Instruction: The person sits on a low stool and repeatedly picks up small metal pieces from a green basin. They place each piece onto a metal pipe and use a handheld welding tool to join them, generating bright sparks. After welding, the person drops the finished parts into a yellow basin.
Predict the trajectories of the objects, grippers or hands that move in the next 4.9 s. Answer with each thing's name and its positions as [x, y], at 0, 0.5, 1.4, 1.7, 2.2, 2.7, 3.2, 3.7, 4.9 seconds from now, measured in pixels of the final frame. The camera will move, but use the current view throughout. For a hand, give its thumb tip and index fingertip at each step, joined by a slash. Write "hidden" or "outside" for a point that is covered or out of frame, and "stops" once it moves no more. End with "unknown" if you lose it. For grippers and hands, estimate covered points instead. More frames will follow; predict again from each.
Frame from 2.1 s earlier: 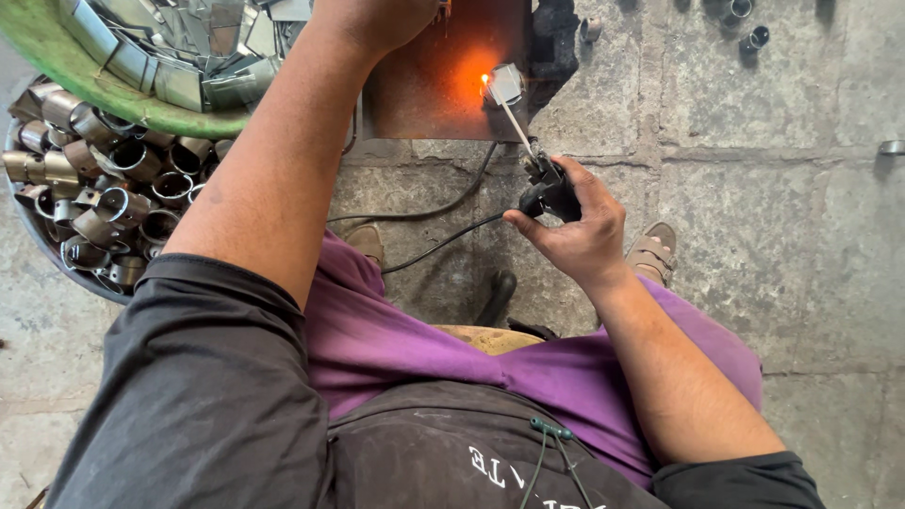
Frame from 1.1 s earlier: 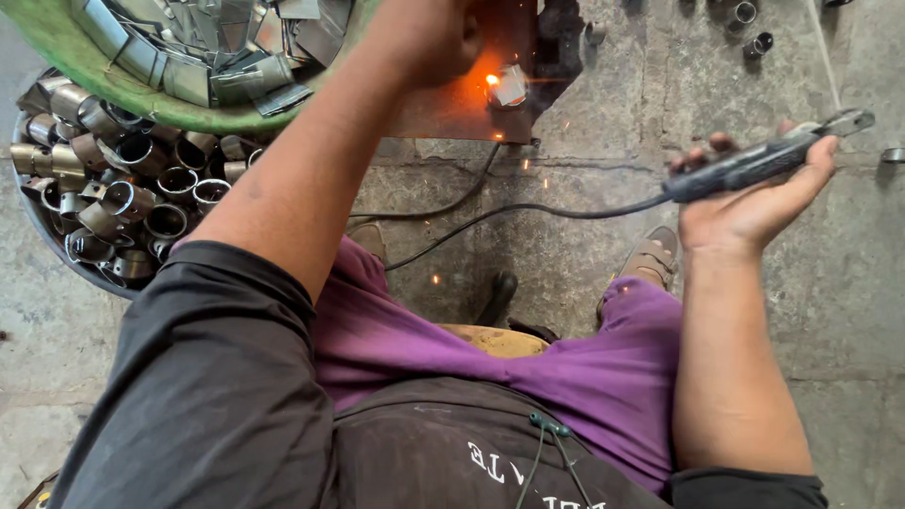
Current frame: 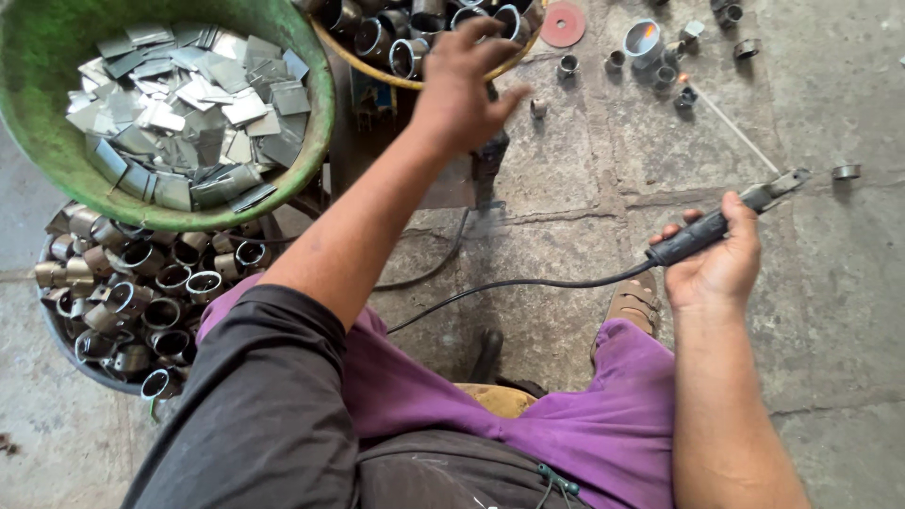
black welding electrode holder with rod: [725, 221] [690, 211] [659, 203] [650, 203] [651, 205] [638, 201] [631, 203] [609, 206] [593, 210]
small square metal plate: hidden hidden hidden hidden hidden hidden [388, 101] [456, 156] [454, 160]
left hand: [526, 101]/[514, 49] [503, 17]/outside [449, 171]/[462, 134] [442, 176]/[468, 168] [369, 115]/[373, 92] [304, 122]/[295, 105] [386, 121]/[371, 113] [454, 176]/[450, 125] [449, 180]/[442, 124]
right hand: [737, 197]/[720, 204] [692, 192]/[690, 193] [637, 193]/[650, 191] [627, 194]/[643, 191] [628, 199]/[645, 193] [611, 198]/[630, 194] [602, 203]/[624, 197] [581, 211]/[605, 197] [559, 224]/[586, 204]

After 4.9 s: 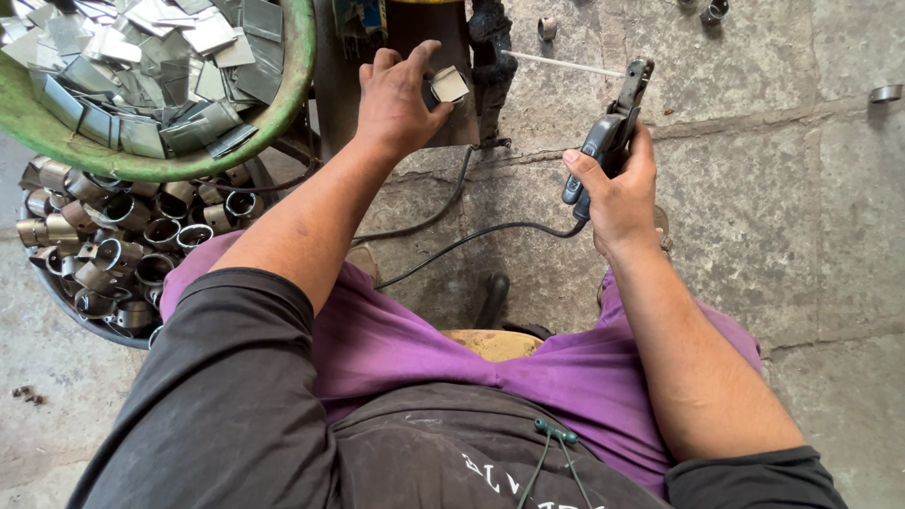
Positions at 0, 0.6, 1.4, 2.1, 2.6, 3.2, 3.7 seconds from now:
black welding electrode holder with rod: [608, 137] [564, 148] [545, 157] [542, 157] [571, 162] [536, 157] [537, 155]
left hand: [445, 107]/[435, 39] [448, 106]/[437, 93] [448, 105]/[437, 93] [450, 113]/[439, 94] [446, 121]/[439, 95] [441, 113]/[437, 91] [442, 108]/[437, 76]
right hand: [569, 154]/[600, 130] [513, 189]/[570, 132] [504, 197]/[554, 135] [501, 197]/[550, 136] [546, 159]/[561, 153] [500, 195]/[542, 137] [497, 194]/[528, 158]

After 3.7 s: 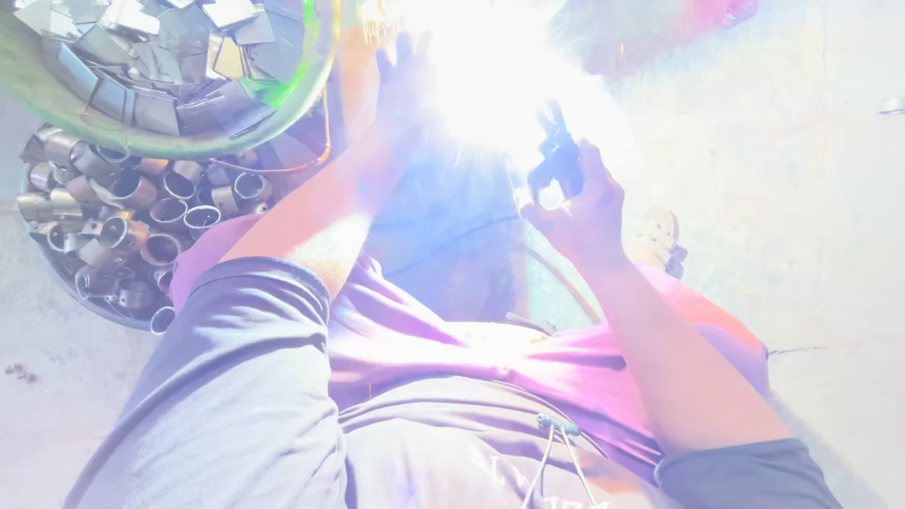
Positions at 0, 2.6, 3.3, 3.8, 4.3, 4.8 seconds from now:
black welding electrode holder with rod: [560, 156] [551, 145] [664, 119] [716, 121] [773, 120] [760, 116]
right hand: [517, 192]/[550, 158] [505, 184]/[557, 129] [626, 130]/[677, 102] [681, 135]/[725, 112] [758, 119]/[788, 106] [747, 111]/[766, 100]

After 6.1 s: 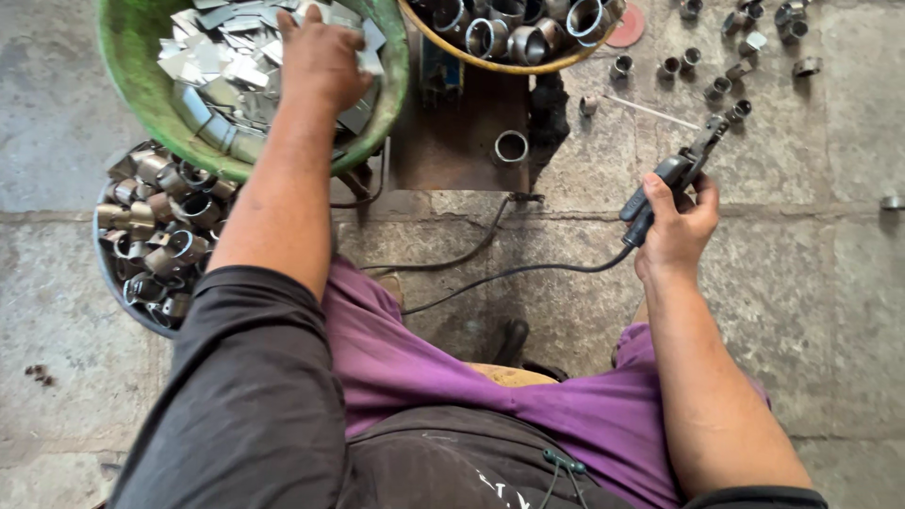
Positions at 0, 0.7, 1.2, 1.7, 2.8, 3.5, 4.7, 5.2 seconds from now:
black welding electrode holder with rod: [674, 175] [639, 181] [625, 181] [607, 185] [577, 196] [599, 185] [558, 191] [556, 193]
small square metal plate: [368, 61] [507, 141] [505, 137] [504, 136] hidden [502, 129] [513, 131] [513, 131]
left hand: [364, 75]/[360, 49] [499, 163]/[493, 133] [497, 160]/[491, 118] [497, 161]/[485, 145] [476, 153]/[480, 131] [487, 158]/[481, 136] unknown
right hand: [651, 179]/[676, 171] [610, 193]/[641, 175] [591, 196]/[630, 170] [565, 209]/[615, 180] [537, 225]/[582, 180] [560, 210]/[615, 171] [518, 228]/[566, 178] [519, 227]/[564, 178]

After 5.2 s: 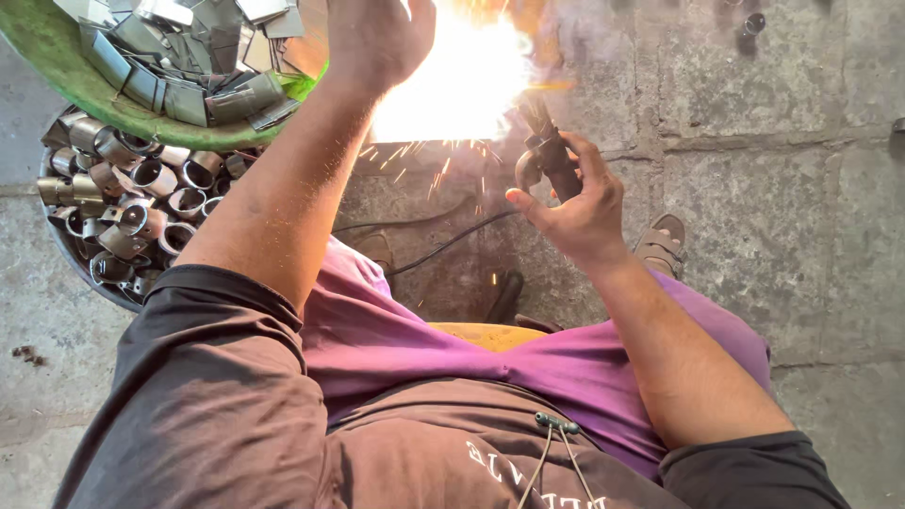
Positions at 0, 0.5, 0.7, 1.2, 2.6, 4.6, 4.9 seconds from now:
black welding electrode holder with rod: [549, 153] [621, 130] [645, 126] [683, 131] [752, 121] [678, 131] [655, 133]
right hand: [509, 192]/[558, 135] [573, 150]/[630, 116] [597, 141]/[652, 110] [643, 141]/[691, 114] [737, 114]/[758, 103] [646, 135]/[679, 116] [618, 145]/[655, 120]

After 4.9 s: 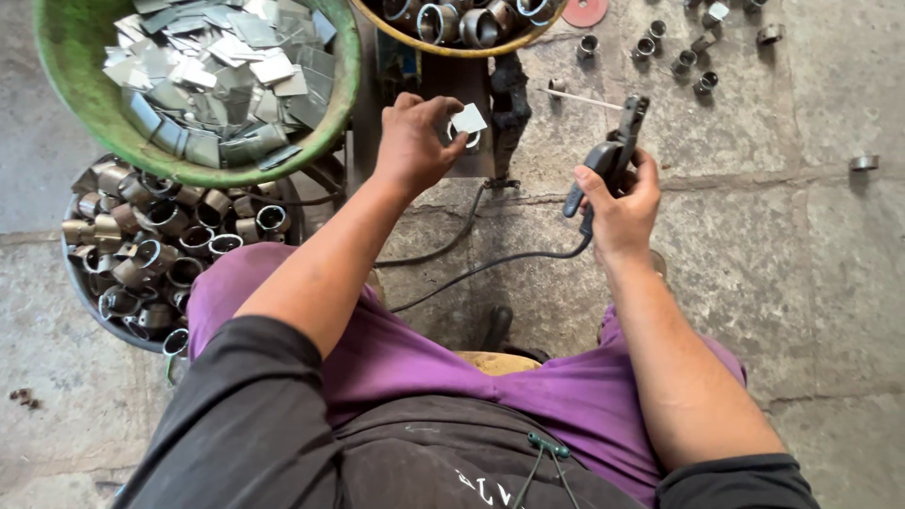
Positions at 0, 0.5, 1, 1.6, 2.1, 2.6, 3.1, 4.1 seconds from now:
black welding electrode holder with rod: [612, 160] [596, 165] [575, 167] [556, 174] [553, 176] [542, 181] [538, 182] [534, 183]
left hand: [459, 137]/[453, 108] [455, 149]/[452, 119] [454, 146]/[452, 116] [455, 149]/[450, 97] [456, 149]/[451, 94] [455, 145]/[454, 136] [454, 155]/[455, 136] [452, 155]/[455, 135]
right hand: [581, 171]/[613, 149] [563, 177]/[596, 153] [536, 188]/[578, 159] [516, 204]/[562, 162] [513, 207]/[558, 163] [506, 217]/[549, 168] [503, 217]/[543, 169] [501, 219]/[541, 169]

